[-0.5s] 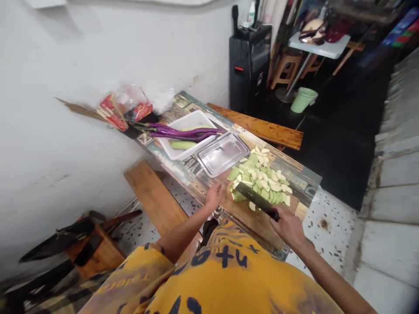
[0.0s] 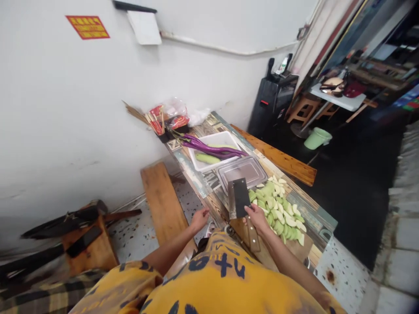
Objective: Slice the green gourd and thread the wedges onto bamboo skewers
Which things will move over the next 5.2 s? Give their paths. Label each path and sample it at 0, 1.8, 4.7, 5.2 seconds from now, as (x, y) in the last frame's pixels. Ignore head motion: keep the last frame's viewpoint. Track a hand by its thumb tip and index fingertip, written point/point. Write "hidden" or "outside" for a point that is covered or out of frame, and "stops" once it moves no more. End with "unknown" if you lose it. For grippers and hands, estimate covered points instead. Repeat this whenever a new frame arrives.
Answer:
cleaver with wooden handle: (240, 202) (216, 187) stops
bundle of bamboo skewers: (137, 114) (137, 114) (134, 106) (116, 85)
left hand: (207, 215)/(210, 211) (188, 212)/(192, 209) (130, 99)/(130, 104) (111, 79)/(115, 85)
right hand: (245, 207)/(246, 209) (225, 196)/(224, 190) unknown

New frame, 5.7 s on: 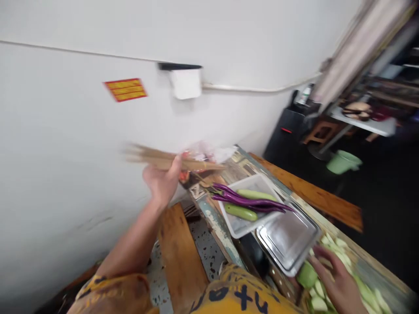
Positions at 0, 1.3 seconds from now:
bundle of bamboo skewers: (172, 160) outside
left hand: (178, 157)/(178, 160) (290, 309)/(284, 297)

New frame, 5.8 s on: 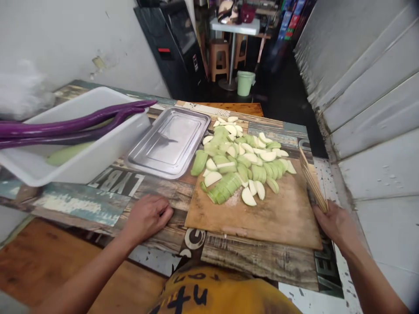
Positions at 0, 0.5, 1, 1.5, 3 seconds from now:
bundle of bamboo skewers: hidden (322, 193) (306, 191) (296, 271) (273, 138)
left hand: (170, 207)/(161, 217) (169, 207)/(163, 212) (169, 205)/(164, 211) (160, 212)/(155, 223) (238, 236)/(248, 236)

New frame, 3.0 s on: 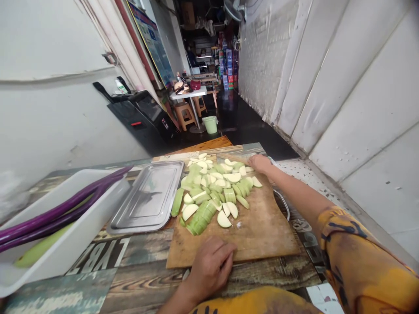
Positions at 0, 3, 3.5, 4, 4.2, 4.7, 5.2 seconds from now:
bundle of bamboo skewers: (237, 158) (179, 225) (203, 228) (225, 231) (260, 250) (254, 162) (241, 158)
single bamboo skewer: hidden (365, 274) (286, 152) hidden hidden hidden hidden
left hand: (229, 253)/(237, 249) (170, 179)/(171, 191) unknown
right hand: (249, 162)/(252, 164) (367, 277)/(372, 286) (292, 156)/(292, 163) (286, 228)/(279, 217) (263, 280)/(262, 247) (271, 179)/(275, 178) (255, 169)/(259, 163)

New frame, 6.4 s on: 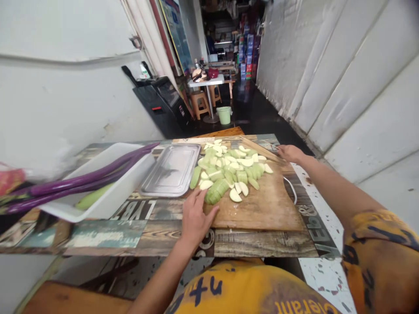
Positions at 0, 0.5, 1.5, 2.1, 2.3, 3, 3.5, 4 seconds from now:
single bamboo skewer: hidden (280, 145) (250, 226) (248, 226) (248, 225) (257, 233) (261, 242) (255, 243)
green gourd wedge: hidden hidden (228, 201) (230, 198) (229, 199) (237, 192) (240, 189) (239, 189)
left hand: (215, 206)/(207, 190) (214, 204)/(208, 193) (227, 197)/(230, 194) (227, 195)/(231, 192) (227, 195)/(232, 193) (236, 189)/(238, 187) (241, 185)/(241, 185) (239, 185)/(238, 185)
right hand: (277, 151)/(277, 152) (282, 155)/(281, 152) (257, 242)/(249, 225) (258, 242)/(249, 228) (258, 242)/(249, 227) (253, 231)/(246, 228) (251, 222)/(247, 223) (246, 217)/(244, 221)

